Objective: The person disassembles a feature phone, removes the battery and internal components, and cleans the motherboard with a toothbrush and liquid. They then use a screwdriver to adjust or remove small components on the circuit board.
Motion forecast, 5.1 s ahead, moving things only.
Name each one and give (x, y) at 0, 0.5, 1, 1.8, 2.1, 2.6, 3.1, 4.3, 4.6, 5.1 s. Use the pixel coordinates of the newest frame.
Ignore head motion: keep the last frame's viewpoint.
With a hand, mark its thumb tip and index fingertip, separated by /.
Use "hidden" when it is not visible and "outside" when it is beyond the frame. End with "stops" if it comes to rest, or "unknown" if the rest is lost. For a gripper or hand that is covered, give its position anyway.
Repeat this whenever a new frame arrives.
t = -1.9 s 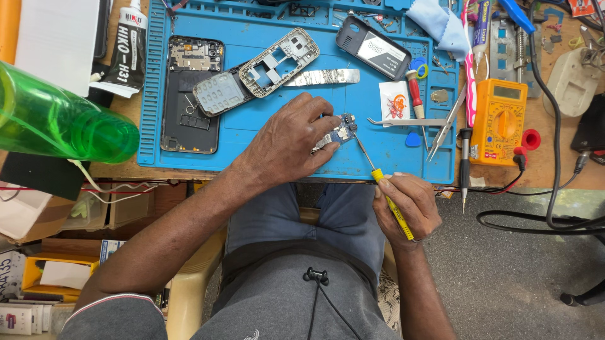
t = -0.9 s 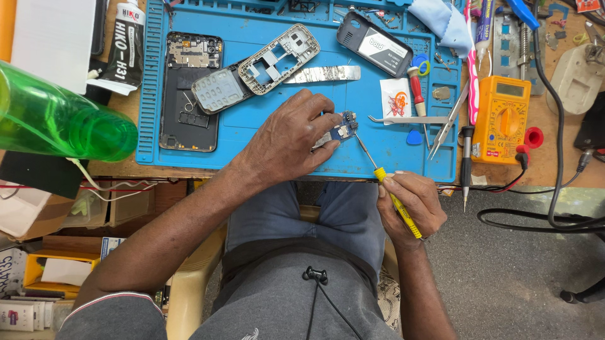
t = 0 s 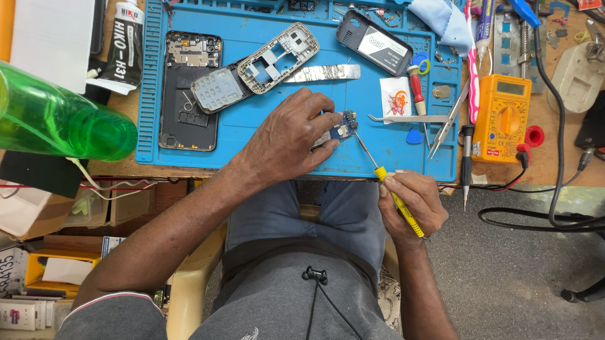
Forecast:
left hand: (335, 145)/(338, 120) (335, 145)/(340, 120) (336, 144)/(339, 119) (335, 145)/(340, 121) (336, 145)/(341, 120) (335, 145)/(340, 120) (337, 143)/(340, 133) stops

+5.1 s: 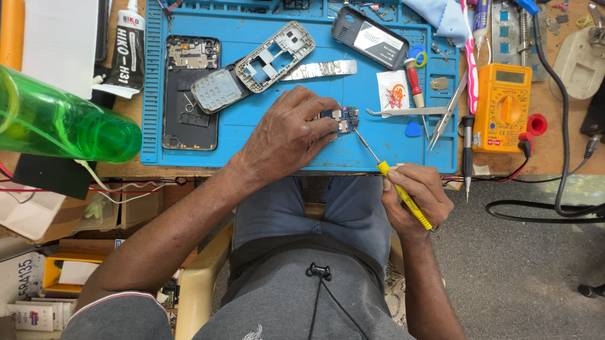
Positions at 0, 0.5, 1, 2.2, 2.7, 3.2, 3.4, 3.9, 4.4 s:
yellow-handled screwdriver: (397, 185) (397, 184) (426, 189) outside outside outside stops
blue phone circuit board: (337, 119) (338, 119) (341, 125) (348, 137) stops
small plastic bag of red wires: (393, 93) (393, 93) (393, 93) (400, 100) (390, 100) (424, 86) (440, 92) (431, 73) (424, 47)
left hand: (335, 139)/(335, 128) (336, 138)/(336, 127) (333, 136)/(347, 114) (393, 115)/(412, 85) (384, 111)/(412, 94) (425, 75)/(424, 70) (443, 75)/(438, 76) (440, 61)/(439, 58) (430, 56)/(431, 20)
right hand: (388, 177)/(392, 174) (386, 176)/(392, 172) (417, 182)/(424, 177) outside outside outside (535, 185)/(553, 176) (466, 69)/(464, 66) (443, 74)/(438, 73)

